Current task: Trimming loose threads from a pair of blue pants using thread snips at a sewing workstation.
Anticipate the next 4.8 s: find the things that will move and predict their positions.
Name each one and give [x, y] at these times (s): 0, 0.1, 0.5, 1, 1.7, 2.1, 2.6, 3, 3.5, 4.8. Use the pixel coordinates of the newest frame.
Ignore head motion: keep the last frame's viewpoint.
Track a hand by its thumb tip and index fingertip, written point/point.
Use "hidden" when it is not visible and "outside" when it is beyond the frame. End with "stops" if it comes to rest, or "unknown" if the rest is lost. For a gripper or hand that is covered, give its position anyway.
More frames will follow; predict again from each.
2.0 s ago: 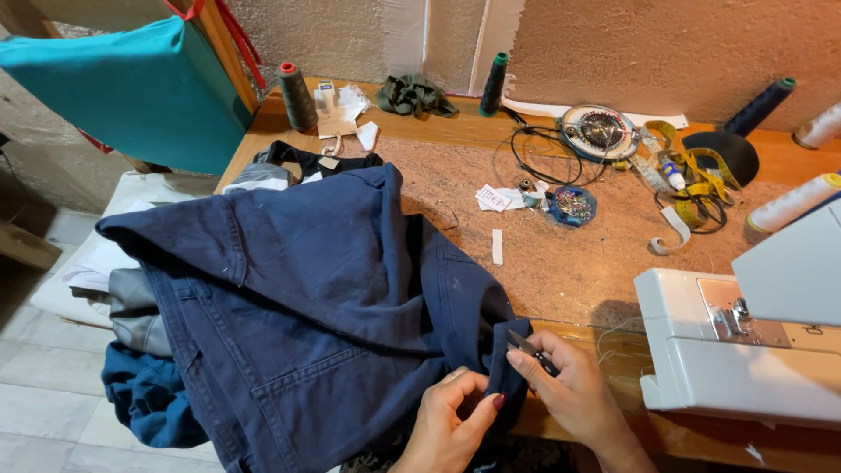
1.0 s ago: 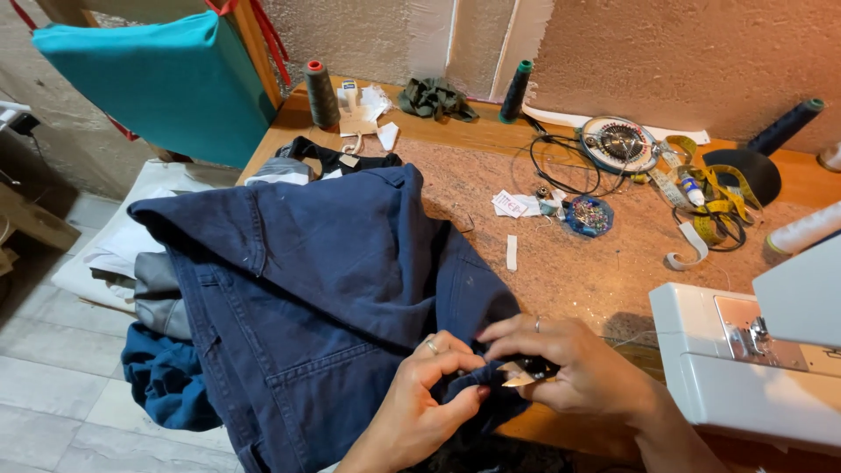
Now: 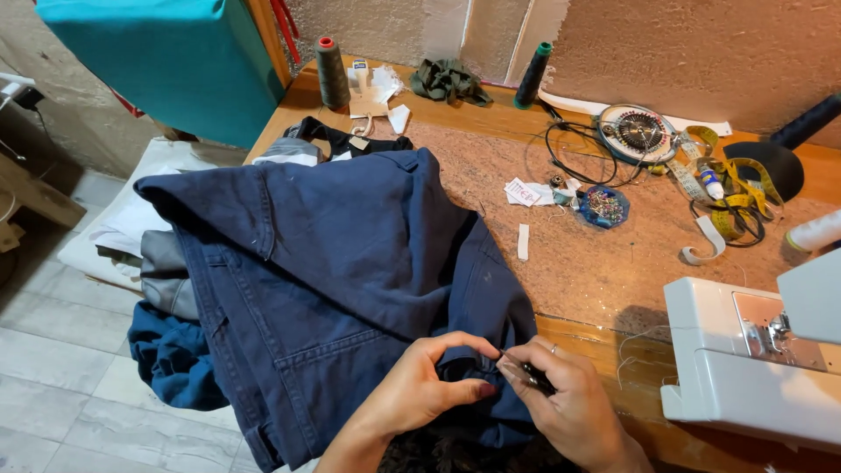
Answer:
black thread snips: [528, 373] [529, 372] [554, 350] [509, 377] [505, 375] [501, 373] stops
left hand: [495, 388]/[498, 356] [495, 387]/[497, 358] [494, 381]/[491, 372] stops
right hand: [502, 370]/[500, 365] [503, 365]/[504, 362] [527, 359]/[530, 347] [522, 381]/[547, 406] [521, 375]/[540, 403] [515, 374]/[543, 398] [511, 374]/[536, 394] [509, 376]/[526, 402] [513, 374]/[526, 404] [503, 370]/[524, 403]

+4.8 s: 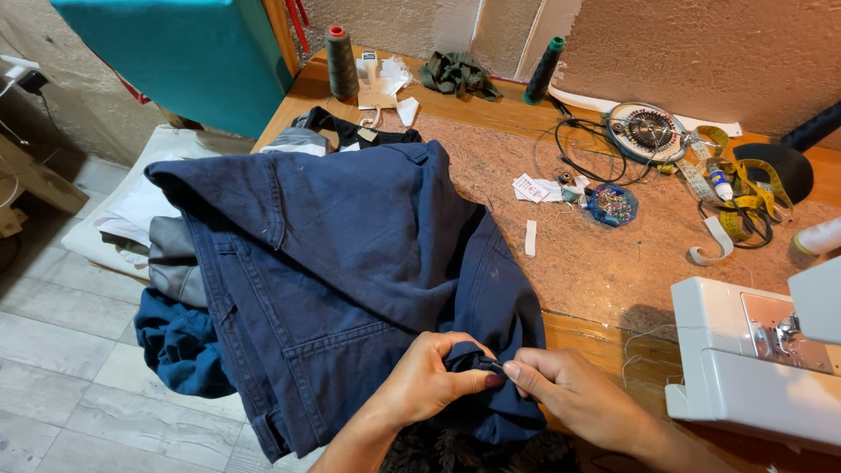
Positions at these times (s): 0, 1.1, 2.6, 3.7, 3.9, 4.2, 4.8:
left hand: [503, 378]/[496, 369] [505, 374]/[498, 358] [499, 375]/[496, 356] [499, 374]/[494, 357] [500, 372]/[493, 355] stops
right hand: [509, 366]/[529, 398] [510, 362]/[534, 381] [504, 361]/[529, 389] [506, 362]/[533, 386] [504, 360]/[547, 377] [497, 360]/[533, 372] [495, 361]/[539, 373]

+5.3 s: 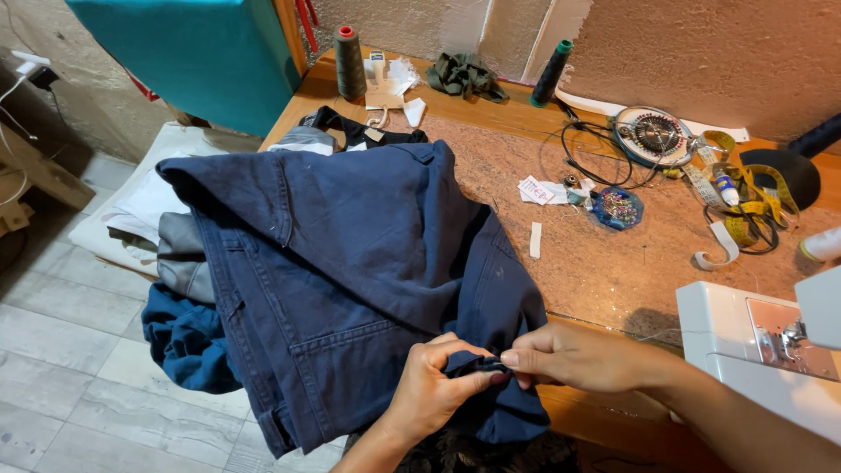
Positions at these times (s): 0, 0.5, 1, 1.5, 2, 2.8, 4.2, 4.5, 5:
black thread snips: [497, 361] [496, 359] [518, 341] [517, 317] [556, 387] [646, 321] [555, 406] [614, 399] [581, 386]
left hand: [503, 376]/[495, 360] [506, 374]/[495, 357] [502, 378]/[486, 374] [495, 370]/[483, 367] [485, 392]/[502, 359] [483, 324]/[463, 312] [481, 281]/[468, 277] [505, 304]/[492, 293] [533, 318]/[501, 339]
right hand: [507, 360]/[526, 392] [508, 358]/[534, 386] [490, 347]/[486, 345] [491, 331]/[493, 343] [514, 390]/[516, 372] [618, 324]/[612, 310] [534, 409]/[527, 409] [573, 396]/[578, 354] [549, 385]/[547, 386]

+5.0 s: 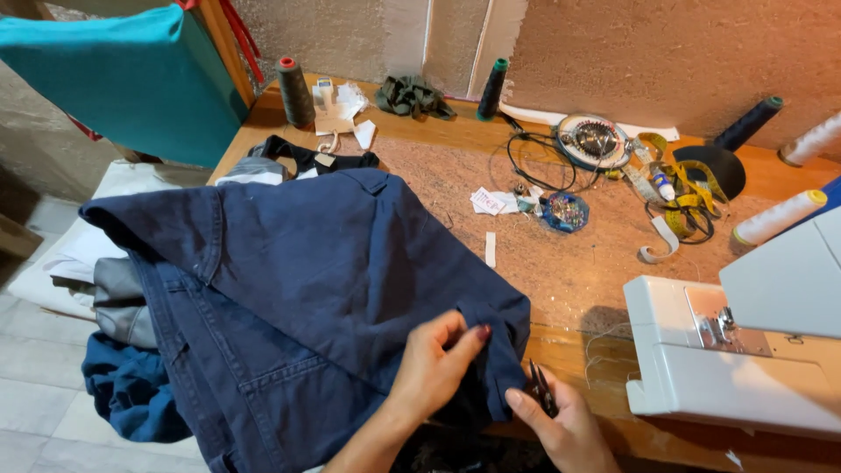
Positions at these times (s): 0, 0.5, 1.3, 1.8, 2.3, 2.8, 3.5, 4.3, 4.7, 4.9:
black thread snips: [541, 390] [548, 386] [527, 381] [521, 384] [515, 377] [506, 381] [519, 356] [562, 383] stops
left hand: [486, 328]/[457, 352] [476, 326]/[471, 323] [482, 373]/[473, 378] [487, 384]/[477, 393] [486, 380]/[473, 391] [496, 387]/[475, 402] [511, 394]/[485, 395] [545, 384]/[517, 397] [546, 392]/[507, 404] [540, 394]/[505, 404]
right hand: [511, 393]/[510, 393] [524, 379]/[534, 410] [521, 390]/[516, 377] [511, 396]/[519, 391] [502, 388]/[509, 383] [510, 390]/[515, 381] [505, 363]/[506, 359] [555, 386]/[559, 376] [555, 386]/[561, 381] [547, 384]/[551, 382]

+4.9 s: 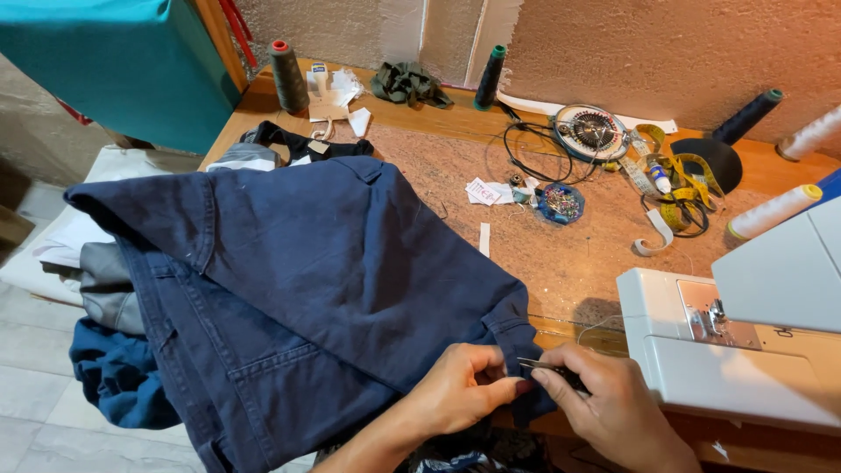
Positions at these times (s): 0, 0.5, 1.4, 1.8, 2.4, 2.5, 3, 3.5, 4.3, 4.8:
black thread snips: [549, 369] [531, 354] [525, 356] [523, 358] [515, 354] [507, 365] [515, 359] [506, 355] [503, 352] [501, 345]
left hand: [530, 383]/[495, 394] [507, 361]/[489, 377] [506, 373]/[477, 386] [500, 370]/[491, 381] [500, 360]/[497, 367] [500, 364]/[484, 373] [498, 371]/[484, 384] [488, 363]/[485, 389] [487, 361]/[485, 387] [494, 369]/[485, 393]
right hand: [537, 374]/[541, 372] [520, 360]/[518, 354] [513, 363]/[518, 363] [511, 365]/[515, 362] [500, 363]/[517, 357] [498, 373]/[515, 369] [504, 366]/[516, 364] [508, 363]/[519, 353] [501, 359]/[514, 351] [498, 350]/[511, 348]

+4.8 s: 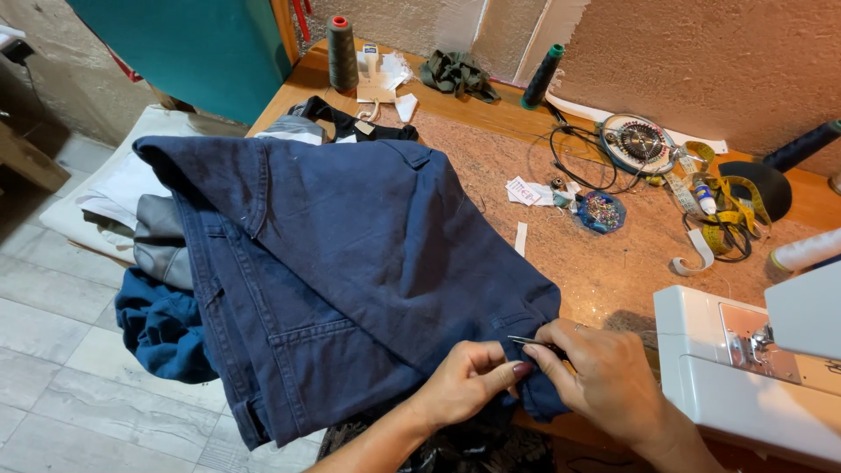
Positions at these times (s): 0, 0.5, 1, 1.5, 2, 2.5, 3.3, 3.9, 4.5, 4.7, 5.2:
navy blue pants: [343, 277] [341, 278] [340, 277] [361, 279] [351, 271] [326, 271] [340, 276] [329, 275] stops
black thread snips: [536, 344] [548, 342] [565, 328] [563, 336] [561, 343] [560, 350] [563, 423] [581, 421] [564, 366] [565, 366] [579, 383]
left hand: [528, 367]/[514, 389] [528, 360]/[522, 371] [529, 369]/[515, 380] [461, 363]/[472, 320] [491, 238]/[492, 247] [414, 308]/[421, 275] [489, 299]/[494, 300] [481, 328]/[492, 317] [500, 381]/[471, 295] [506, 354]/[461, 273] [541, 397]/[505, 358]
right hand: [532, 349]/[546, 348] [531, 346]/[535, 354] [540, 347]/[551, 326] [669, 356]/[663, 313] [615, 384]/[606, 350] [543, 351]/[531, 324] [529, 431]/[545, 438] [534, 423]/[539, 404] [535, 356]/[536, 369] [536, 359]/[528, 351] [547, 376]/[557, 342]

